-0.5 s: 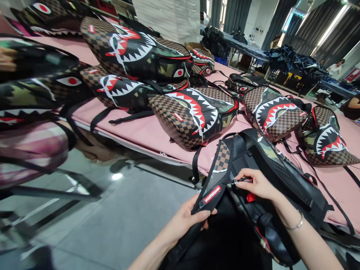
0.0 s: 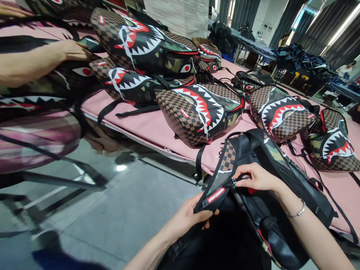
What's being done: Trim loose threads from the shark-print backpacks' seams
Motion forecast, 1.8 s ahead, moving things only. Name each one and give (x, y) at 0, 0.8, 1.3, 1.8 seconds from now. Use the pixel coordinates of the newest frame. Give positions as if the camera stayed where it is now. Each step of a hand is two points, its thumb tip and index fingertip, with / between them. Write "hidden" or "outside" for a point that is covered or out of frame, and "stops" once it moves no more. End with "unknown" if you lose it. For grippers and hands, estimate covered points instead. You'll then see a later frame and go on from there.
black shark-print backpack with checkered strap: (265, 186) (265, 187) (248, 173) (269, 181)
small black thread snips: (241, 178) (229, 186) (227, 197) (251, 207)
left hand: (215, 212)/(218, 197) (218, 213)/(221, 197) (220, 227)/(223, 202) (225, 198)/(220, 204)
right hand: (235, 185)/(234, 183) (229, 192)/(228, 188) (224, 201)/(222, 201) (246, 208)/(242, 205)

